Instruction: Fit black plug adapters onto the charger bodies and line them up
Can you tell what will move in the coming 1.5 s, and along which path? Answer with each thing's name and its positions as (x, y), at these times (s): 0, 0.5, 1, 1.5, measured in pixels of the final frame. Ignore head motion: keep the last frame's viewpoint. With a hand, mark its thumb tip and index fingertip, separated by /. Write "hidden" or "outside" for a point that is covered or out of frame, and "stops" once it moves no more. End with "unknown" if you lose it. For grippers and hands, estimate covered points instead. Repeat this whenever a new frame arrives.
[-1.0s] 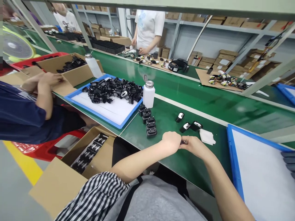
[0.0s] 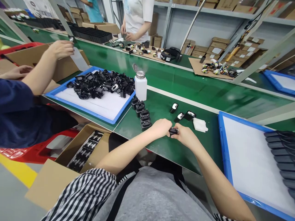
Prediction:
black charger with plug adapter: (173, 131) (173, 131) (161, 137) (149, 131)
left hand: (168, 134)/(167, 132) (169, 136)/(168, 132) (156, 142)/(156, 139) (149, 138)/(132, 117)
right hand: (173, 136)/(174, 132) (171, 137)/(171, 132) (162, 141)/(160, 138) (157, 116)/(154, 112)

